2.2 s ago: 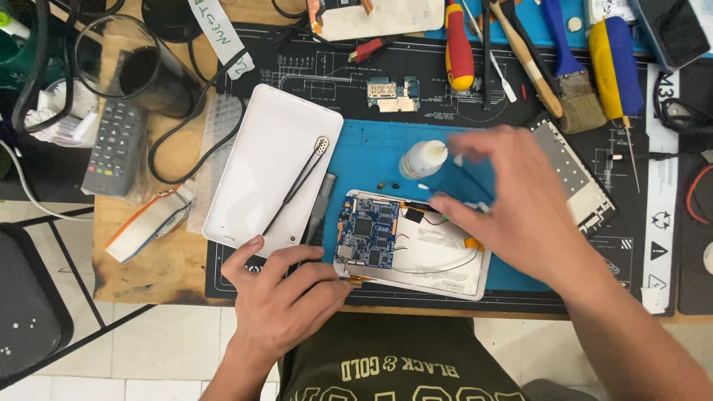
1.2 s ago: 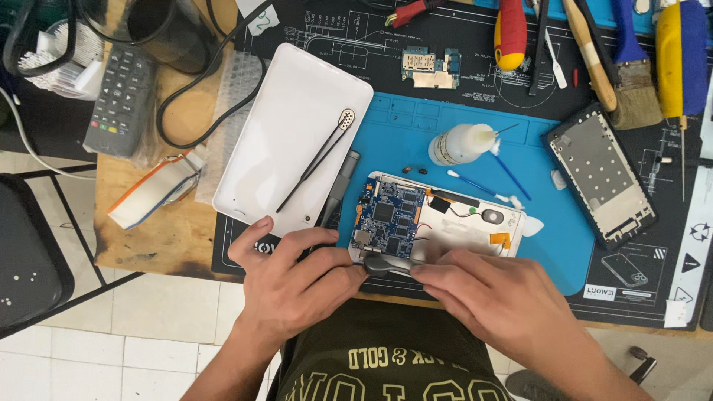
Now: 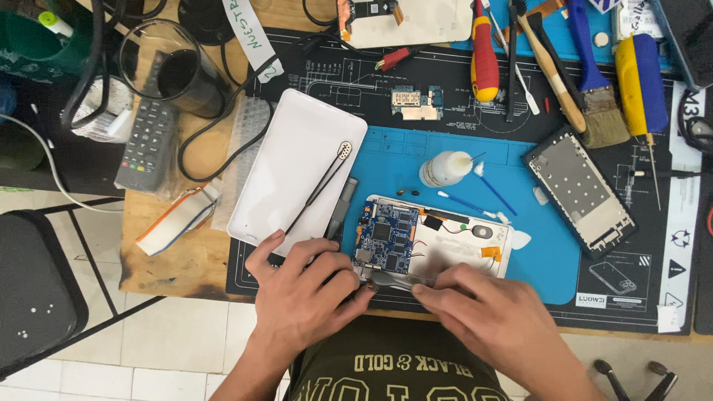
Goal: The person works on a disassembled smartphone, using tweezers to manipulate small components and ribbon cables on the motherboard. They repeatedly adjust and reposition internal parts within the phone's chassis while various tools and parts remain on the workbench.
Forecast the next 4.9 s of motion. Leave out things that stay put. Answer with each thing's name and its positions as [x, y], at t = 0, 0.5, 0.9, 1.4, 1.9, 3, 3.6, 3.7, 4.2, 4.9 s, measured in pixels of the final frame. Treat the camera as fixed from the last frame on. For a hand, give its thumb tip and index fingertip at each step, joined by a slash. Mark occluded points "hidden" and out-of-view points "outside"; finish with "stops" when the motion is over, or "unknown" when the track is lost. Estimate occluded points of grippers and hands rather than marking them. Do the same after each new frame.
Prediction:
gray and black toothbrush: [405, 283] [399, 286] [409, 285] [454, 266] [421, 253] stops
blue cotton swab: [466, 205] [466, 205] [466, 205] [466, 205] [466, 205] [460, 213] [388, 283] stops
left hand: [373, 276]/[347, 286] [373, 277]/[345, 286] [375, 280]/[344, 287] [381, 279]/[354, 285] [379, 278]/[369, 277] [372, 277]/[360, 292] [369, 269]/[355, 290] [367, 267]/[357, 289] [369, 269]/[352, 287] [374, 272]/[354, 283]
right hand: [435, 304]/[420, 294] [431, 306]/[414, 294] [436, 304]/[422, 295] [466, 281]/[460, 259] [481, 220]/[491, 210] [478, 230]/[483, 239] [411, 291]/[406, 282] [409, 292]/[405, 283] [405, 292]/[402, 286] [412, 290]/[408, 287]

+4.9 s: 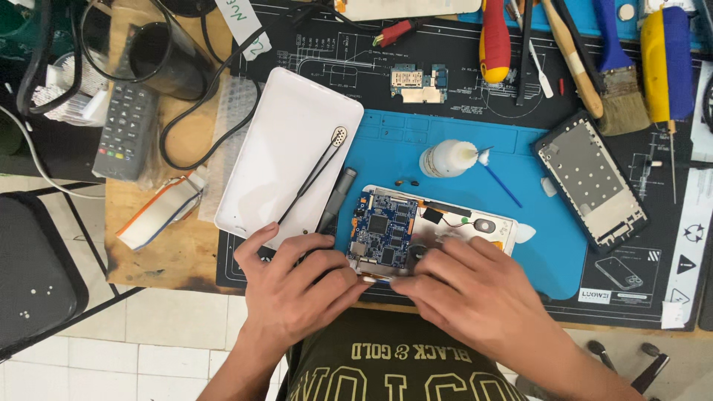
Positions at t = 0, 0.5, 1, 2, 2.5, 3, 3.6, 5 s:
gray and black toothbrush: [418, 253] [418, 253] [418, 253] [418, 253] [418, 253] [418, 253] [418, 253] [418, 281]
blue cotton swab: [385, 281] [399, 283] [389, 279] [397, 280] [383, 283] [383, 283] [471, 202] [471, 202]
left hand: [370, 270]/[349, 280] [377, 270]/[355, 275] [375, 270]/[358, 272] [377, 272]/[359, 272] [372, 272]/[350, 279] [372, 272]/[352, 277] [377, 270]/[361, 269] [370, 272]/[350, 272]
right hand: [409, 286]/[405, 284] [427, 281]/[422, 281] [416, 273]/[404, 277] [421, 275]/[418, 281] [405, 285]/[402, 286] [403, 287]/[401, 289] [471, 229]/[485, 223] [430, 290]/[442, 297]

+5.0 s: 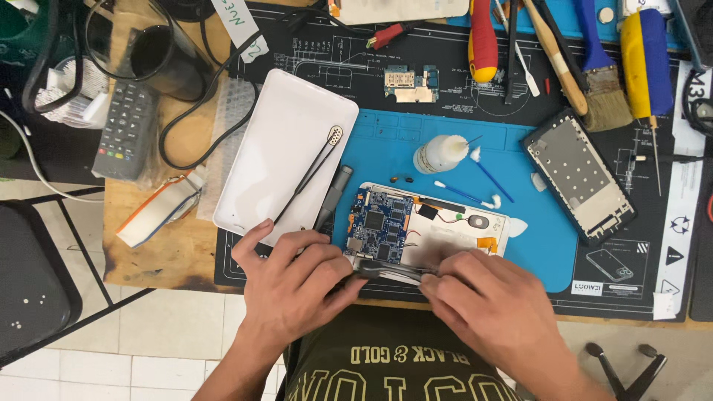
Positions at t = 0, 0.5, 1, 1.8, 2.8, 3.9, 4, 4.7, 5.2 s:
gray and black toothbrush: [414, 274] [412, 274] [414, 277] [419, 277] [418, 275] [432, 249] [430, 244] [401, 271] [404, 269]
left hand: [367, 268]/[348, 267] [365, 268]/[346, 265] [364, 268]/[347, 265] [365, 267]/[349, 262] [369, 271]/[350, 257] [369, 270]/[357, 264] [369, 272]/[358, 267] [365, 296]/[352, 286] [366, 270]/[356, 214]
right hand: [426, 284]/[439, 291] [420, 285]/[436, 293] [424, 283]/[445, 297] [432, 283]/[443, 291] [434, 283]/[444, 290] [441, 262]/[438, 249] [450, 254]/[442, 244] [417, 280]/[405, 279] [417, 276]/[407, 277]

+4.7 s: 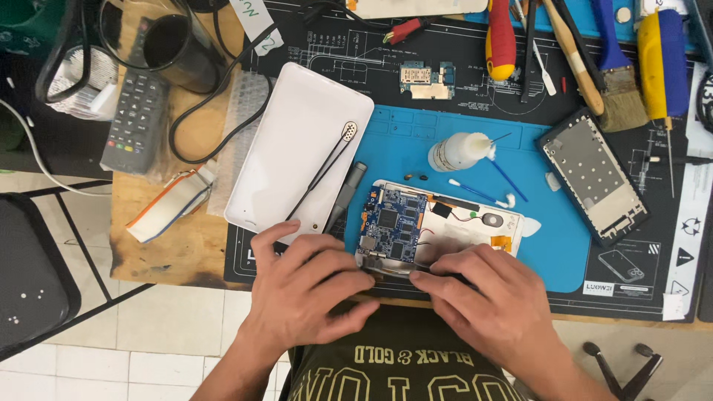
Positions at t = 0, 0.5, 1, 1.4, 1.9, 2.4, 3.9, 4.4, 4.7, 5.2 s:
gray and black toothbrush: [419, 270] [420, 268] [428, 268] [429, 266] [428, 266] [419, 265] [429, 269] [456, 260] [505, 225] [534, 205]
left hand: [380, 295]/[366, 284] [379, 269]/[371, 211] [383, 271]/[381, 221] [383, 270]/[380, 222] [382, 269]/[382, 223] [383, 269]/[380, 222] [382, 272]/[381, 224] [382, 270]/[381, 224] [381, 269]/[381, 225] [385, 271]/[377, 214]
right hand: [431, 279]/[420, 277] [431, 275]/[421, 276] [441, 275]/[431, 275] [441, 274]/[428, 272] [448, 271]/[434, 271] [436, 271]/[423, 271] [449, 274]/[438, 272] [459, 272]/[466, 268] [513, 225]/[511, 221] [424, 265]/[440, 221]

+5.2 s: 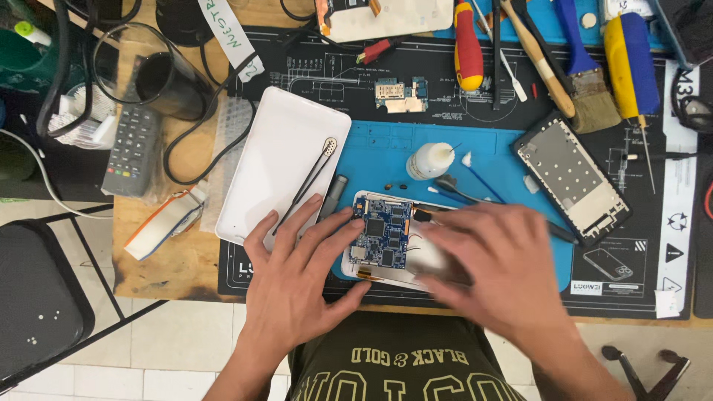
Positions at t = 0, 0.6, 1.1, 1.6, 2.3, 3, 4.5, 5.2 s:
blue motherboard: [381, 232] [380, 234] [382, 244] stops
left hand: [370, 278]/[358, 223] [368, 279]/[358, 224] [372, 289]/[355, 229] [375, 295]/[364, 233] [372, 289]/[355, 234] [353, 285]/[360, 245] [354, 278]/[351, 231] [346, 268]/[352, 236]
right hand: [410, 271]/[420, 227] [400, 292]/[407, 209] [407, 291]/[406, 215] [387, 308]/[389, 225] [405, 284]/[404, 217] [384, 286]/[388, 223] [385, 290]/[392, 234] [384, 286]/[393, 232]

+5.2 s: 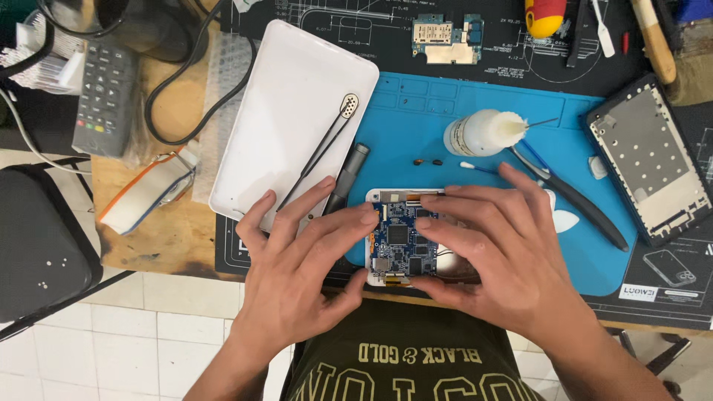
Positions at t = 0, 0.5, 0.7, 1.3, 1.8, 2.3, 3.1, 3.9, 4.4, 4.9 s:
left hand: [361, 257]/[370, 222] [370, 267]/[375, 217] [369, 264]/[374, 220] [380, 287]/[382, 271] [389, 289]/[388, 275] [388, 280]/[387, 283] [381, 286]/[390, 286] [387, 285]/[381, 293] [389, 281]/[381, 286] [389, 289]/[385, 290]
right hand: [403, 280]/[420, 222] [407, 282]/[430, 209] [408, 279]/[426, 214] [405, 294]/[418, 244] [410, 278]/[429, 225] [408, 281]/[429, 224] [397, 284]/[415, 238] [393, 272]/[409, 237] [393, 274]/[407, 234] [393, 272]/[406, 231]

